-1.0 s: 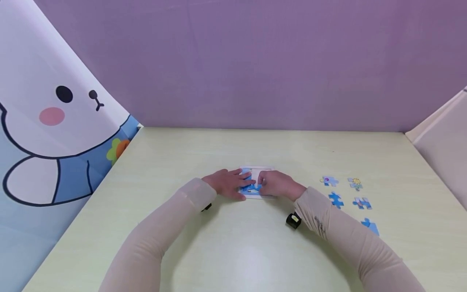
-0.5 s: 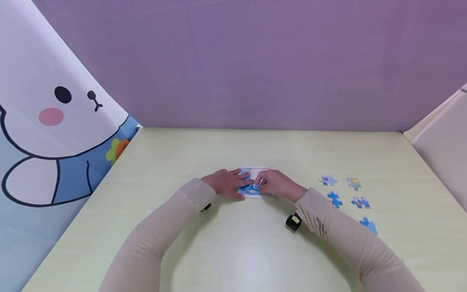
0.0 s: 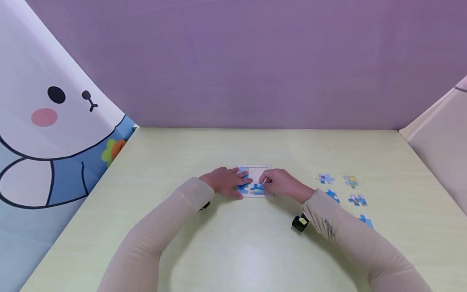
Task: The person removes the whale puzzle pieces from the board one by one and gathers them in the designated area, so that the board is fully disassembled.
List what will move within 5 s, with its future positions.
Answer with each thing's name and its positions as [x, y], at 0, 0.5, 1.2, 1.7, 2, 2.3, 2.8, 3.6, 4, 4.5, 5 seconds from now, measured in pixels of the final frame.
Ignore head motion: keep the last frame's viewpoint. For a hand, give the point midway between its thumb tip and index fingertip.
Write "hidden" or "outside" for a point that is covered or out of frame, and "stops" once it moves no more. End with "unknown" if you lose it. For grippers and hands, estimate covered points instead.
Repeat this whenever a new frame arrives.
blue and white edge puzzle piece: [258, 189] [265, 192] [283, 194] [303, 197] [312, 196] [320, 197] [330, 203] [335, 211] [335, 216] [337, 220] [338, 221]
right hand: [261, 187] [268, 190] [286, 192] [306, 196] [315, 196] [324, 197] [334, 202] [337, 209] [335, 212] [338, 216] [327, 202]

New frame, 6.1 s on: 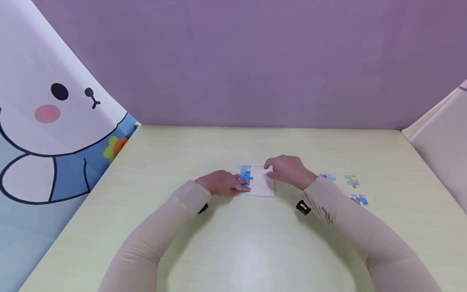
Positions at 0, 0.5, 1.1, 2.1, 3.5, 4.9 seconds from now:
pale blue corner puzzle piece: [245, 169] [245, 169] [244, 168] [245, 169] [258, 166] [285, 171]
right hand: [266, 173] [256, 172] [249, 174] [249, 175] [262, 169] [290, 174]

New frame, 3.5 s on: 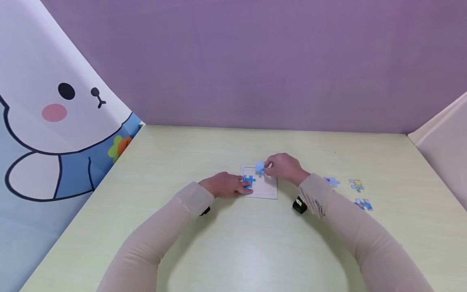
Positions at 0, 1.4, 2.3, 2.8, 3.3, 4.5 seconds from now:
pale blue corner puzzle piece: [260, 168] [288, 173] [299, 177] [301, 178] [301, 178] [300, 183]
right hand: [264, 171] [293, 177] [303, 180] [305, 182] [305, 184] [276, 176]

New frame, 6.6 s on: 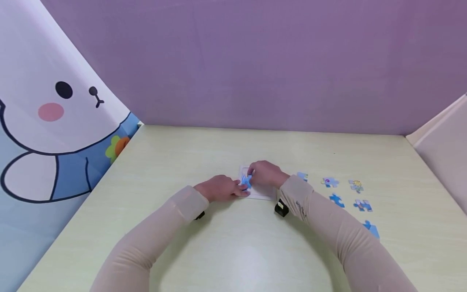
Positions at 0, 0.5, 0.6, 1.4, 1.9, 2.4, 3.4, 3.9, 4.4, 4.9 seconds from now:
blue puzzle piece with white arc: [247, 180] [248, 180] [251, 179] [279, 186] [304, 191] [311, 197] [310, 199] stops
left hand: [243, 198] [243, 197] [243, 196] [247, 192] stops
right hand: [248, 179] [250, 178] [252, 177] [280, 183] [304, 188] [310, 195] [309, 196] [308, 196] [297, 190] [269, 186]

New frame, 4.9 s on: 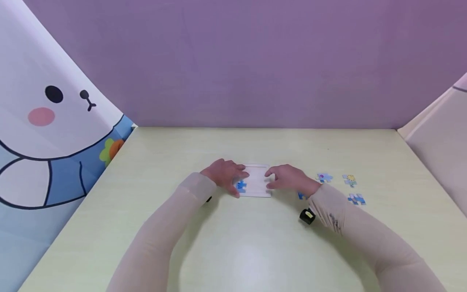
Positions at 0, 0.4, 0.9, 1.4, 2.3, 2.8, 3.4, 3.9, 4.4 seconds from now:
blue corner puzzle piece: [241, 187] [241, 187] [241, 187] [240, 187] [240, 187] [241, 187] [243, 188] [266, 193] [292, 198]
right hand: [265, 182] [253, 184] [243, 188] [238, 189] [240, 185] [241, 183] [243, 185] [266, 187] [293, 193]

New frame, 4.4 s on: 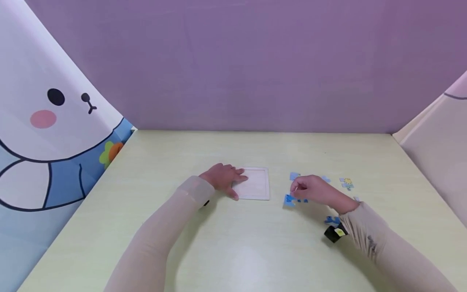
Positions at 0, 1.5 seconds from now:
blue corner puzzle piece: [290, 200] [309, 219]
right hand: [291, 195] [307, 208]

